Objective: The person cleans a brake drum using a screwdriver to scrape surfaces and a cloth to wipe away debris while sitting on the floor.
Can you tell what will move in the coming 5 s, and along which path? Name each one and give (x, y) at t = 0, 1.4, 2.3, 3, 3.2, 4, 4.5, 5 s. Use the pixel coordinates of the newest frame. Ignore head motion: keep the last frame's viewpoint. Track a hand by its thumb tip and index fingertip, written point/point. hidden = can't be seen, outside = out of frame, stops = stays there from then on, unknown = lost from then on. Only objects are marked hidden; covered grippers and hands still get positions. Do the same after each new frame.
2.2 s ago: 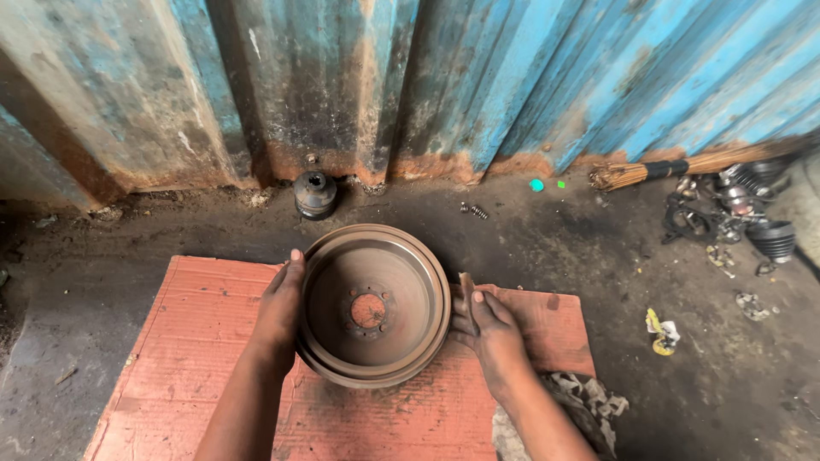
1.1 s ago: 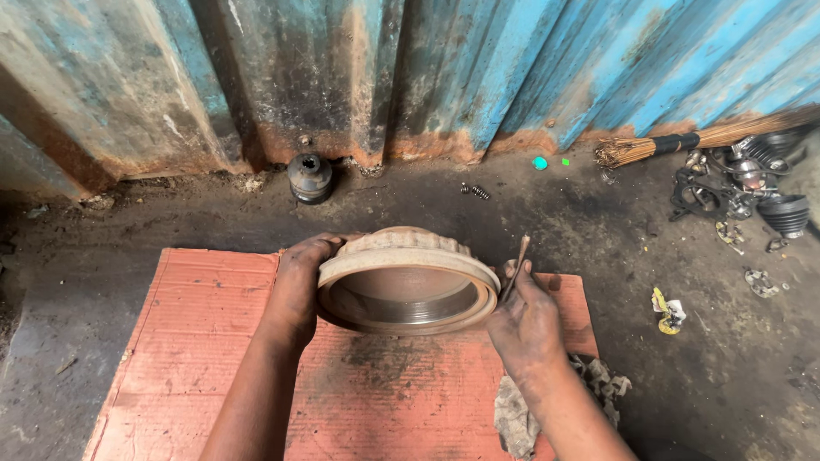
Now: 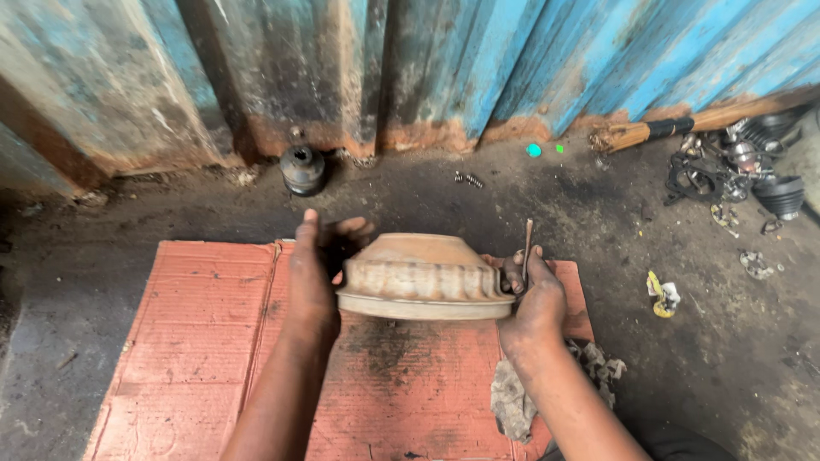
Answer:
rusty brake drum: (424, 278) (398, 295) (411, 372) (411, 372) (411, 372) (411, 372) (411, 372) (396, 305)
dirty grey cloth rag: (538, 391) (538, 391) (477, 389) (482, 446) outside hidden hidden (564, 393)
flat dark scraper piece: (528, 251) (487, 261) (511, 325) stops
left hand: (305, 211)/(361, 222) (343, 231)/(339, 233) (262, 254)/(269, 267) (427, 334)/(437, 304) (448, 387)/(453, 372) (532, 356)/(514, 344) (438, 348)/(412, 341) (334, 272)/(310, 277)
right hand: (540, 252)/(520, 265) (498, 257)/(487, 274) (467, 345)/(468, 332) (460, 317)/(459, 293) (466, 368)/(456, 340) (569, 320)/(536, 301) (602, 296)/(605, 256) (513, 314)/(493, 277)

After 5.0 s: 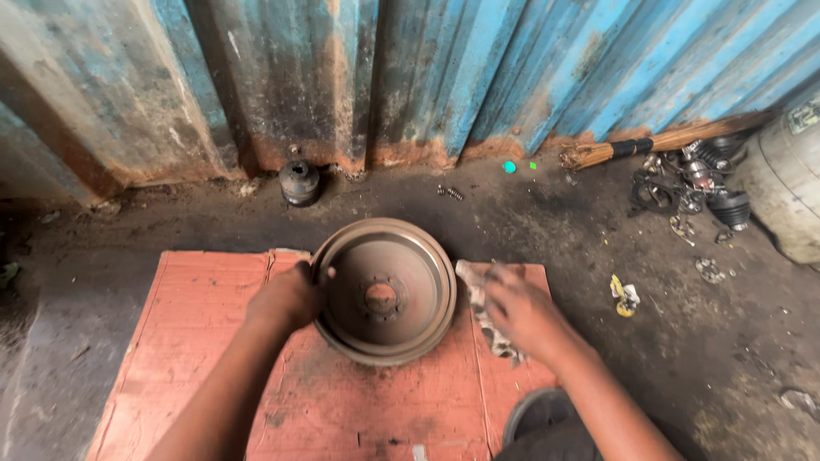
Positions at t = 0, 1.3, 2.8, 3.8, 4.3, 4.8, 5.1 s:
rusty brake drum: (383, 291) (385, 295) (380, 297) (370, 297) (369, 304) (371, 316) (375, 324)
dirty grey cloth rag: (493, 320) (521, 365) (513, 401) (507, 424) (486, 412) (465, 427) (460, 455)
left hand: (329, 266)/(306, 272) (335, 288)/(325, 324) (342, 334)/(356, 334) (324, 329)/(335, 333) (318, 273)/(302, 300) (307, 309)/(301, 334) (312, 339)/(318, 350)
right hand: (488, 302)/(470, 269) (475, 348)/(464, 286) (446, 388)/(455, 313) (451, 423)/(449, 337) (444, 401)/(446, 328) (451, 385)/(445, 318) (443, 415)/(442, 342)

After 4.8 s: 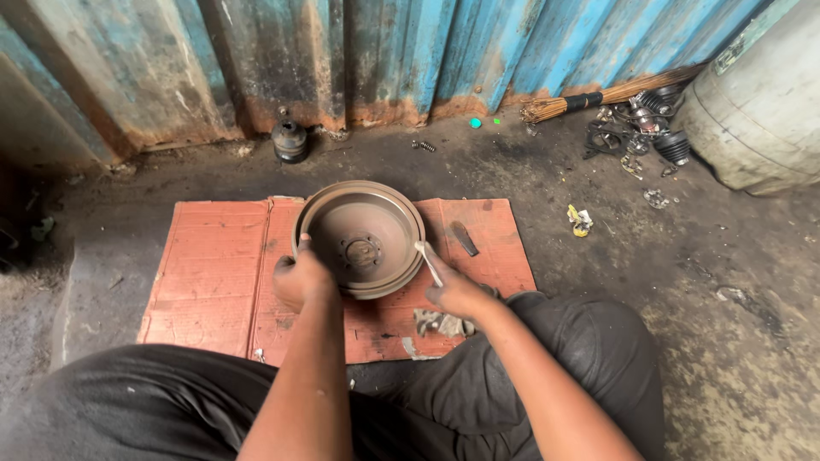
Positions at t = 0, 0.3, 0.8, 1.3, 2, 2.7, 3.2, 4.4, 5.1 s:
rusty brake drum: (359, 239) (363, 244) (355, 245) (358, 243) (366, 234) (357, 232) (336, 233) (340, 250) (342, 232)
dirty grey cloth rag: (443, 318) (439, 336) (437, 336) (438, 333) (433, 331) (427, 331) (424, 328) (446, 328) (480, 306)
left hand: (305, 234)/(301, 260) (311, 255)/(316, 272) (251, 228)/(224, 244) (317, 225)/(308, 231) (334, 251)/(313, 262) (301, 231)/(298, 219) (310, 258)/(279, 280) (234, 175)/(241, 184) (296, 210)/(274, 212)
right hand: (431, 293)/(423, 241) (425, 314)/(421, 259) (417, 320)/(414, 267) (422, 316)/(414, 262) (420, 304)/(415, 249) (417, 294)/(418, 247) (388, 300)/(389, 251) (428, 248)/(409, 262) (465, 263)/(467, 255)

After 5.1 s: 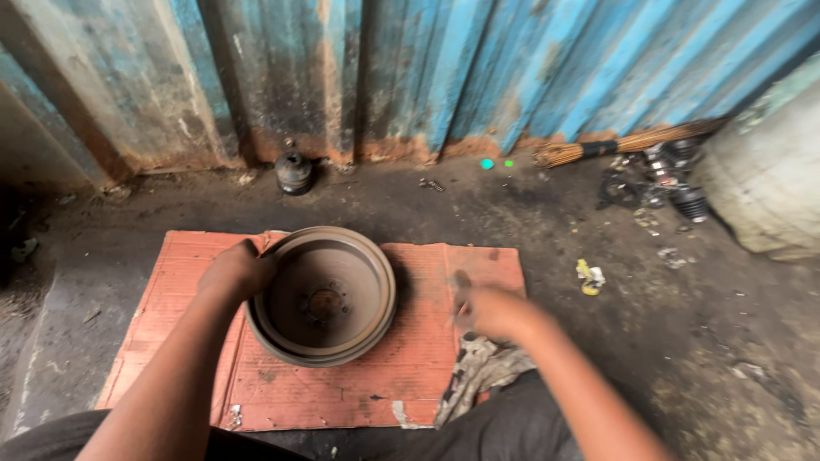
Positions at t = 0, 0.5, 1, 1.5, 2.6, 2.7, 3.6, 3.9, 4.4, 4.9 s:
rusty brake drum: (322, 296) (306, 295) stops
flat dark scraper piece: (463, 284) (443, 283) (408, 285) (401, 299) (393, 308) (387, 326) (406, 296) (388, 319) (394, 307) (392, 308)
left hand: (275, 257)/(252, 257) (273, 274)/(248, 268) (325, 263)/(292, 236) (355, 350)/(357, 324) stops
right hand: (459, 323)/(462, 312) (445, 299)/(449, 293) (399, 294)/(425, 294) (396, 300)/(406, 309) (387, 306)/(395, 321) (387, 319)/(390, 329) (401, 296)/(410, 315) (383, 313)/(388, 327) (389, 299)/(391, 316) (390, 299)/(395, 319)

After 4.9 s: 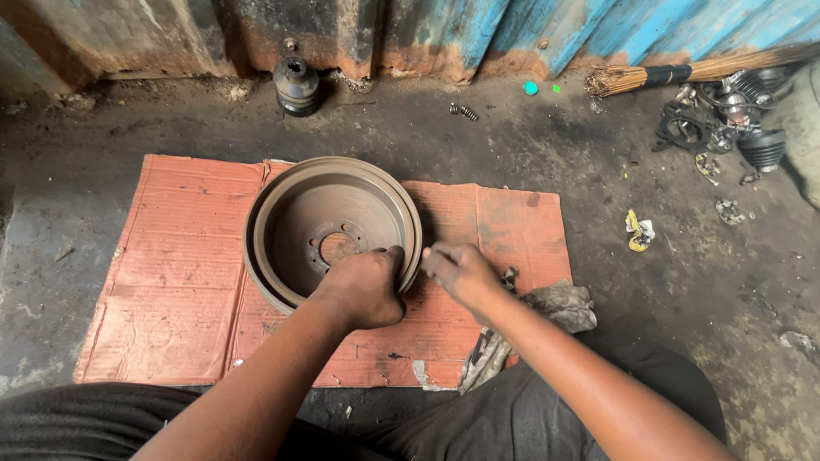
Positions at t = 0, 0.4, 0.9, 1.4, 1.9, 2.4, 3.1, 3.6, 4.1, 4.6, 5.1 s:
flat dark scraper piece: (427, 260) (426, 265) (465, 215) (445, 251) (424, 220) (431, 234) (432, 255) (421, 208) (427, 204) (433, 244) (437, 233)
left hand: (385, 301)/(390, 270) (386, 298)/(391, 268) (387, 301)/(390, 269) (385, 304)/(387, 273) (386, 302)/(389, 270) (384, 298)/(390, 269) (405, 294)/(393, 260) (416, 286)/(400, 256) (409, 295)/(402, 263) (427, 285)/(399, 255) (413, 286)/(400, 251)
right hand: (426, 251)/(429, 273) (425, 250)/(433, 275) (467, 207)/(455, 224) (440, 233)/(440, 244) (425, 211)/(429, 223) (432, 223)/(426, 226) (434, 231)/(428, 241) (427, 204)/(420, 211) (428, 196)/(419, 203) (430, 216)/(419, 227) (437, 211)/(428, 220)

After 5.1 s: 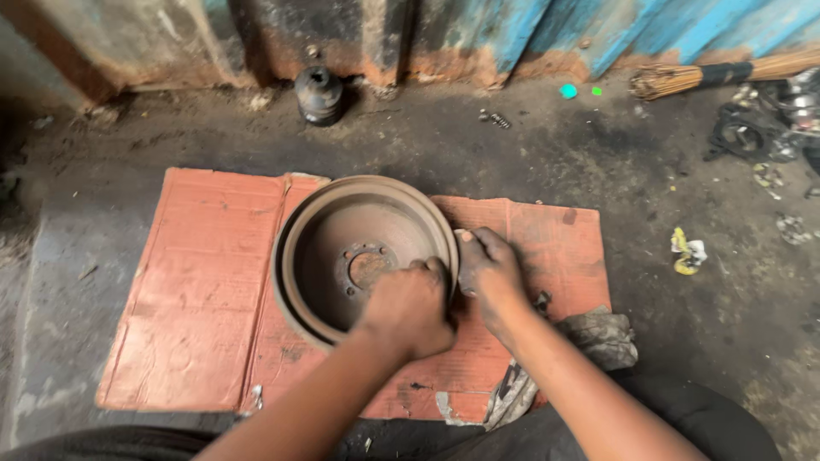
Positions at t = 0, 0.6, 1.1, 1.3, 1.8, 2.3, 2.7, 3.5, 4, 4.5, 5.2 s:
rusty brake drum: (365, 262) (363, 271) (360, 262) (350, 252) (345, 247) (345, 265) (342, 273) (331, 279) (342, 275) (339, 292) (342, 309)
flat dark scraper piece: (464, 259) (454, 226) (451, 226) (450, 263) (442, 235) (436, 216) (426, 216) (426, 245) (429, 224) (435, 258) (417, 231)
left hand: (436, 317)/(423, 278) (428, 335)/(426, 308) (417, 334)/(419, 316) (429, 287)/(421, 271) (424, 289)/(416, 268) (412, 313)/(415, 290) (403, 322)/(405, 310) (401, 321)/(401, 309) (393, 347)/(393, 331) (407, 349)/(401, 328) (426, 348)/(412, 324)
right hand: (464, 235)/(454, 244) (456, 215)/(445, 221) (450, 214)/(441, 225) (449, 235)/(442, 248) (444, 219)/(435, 229) (438, 201)/(429, 200) (431, 207)/(422, 207) (430, 227)/(418, 233) (434, 213)/(424, 211) (438, 233)/(427, 231) (416, 224)/(410, 232)

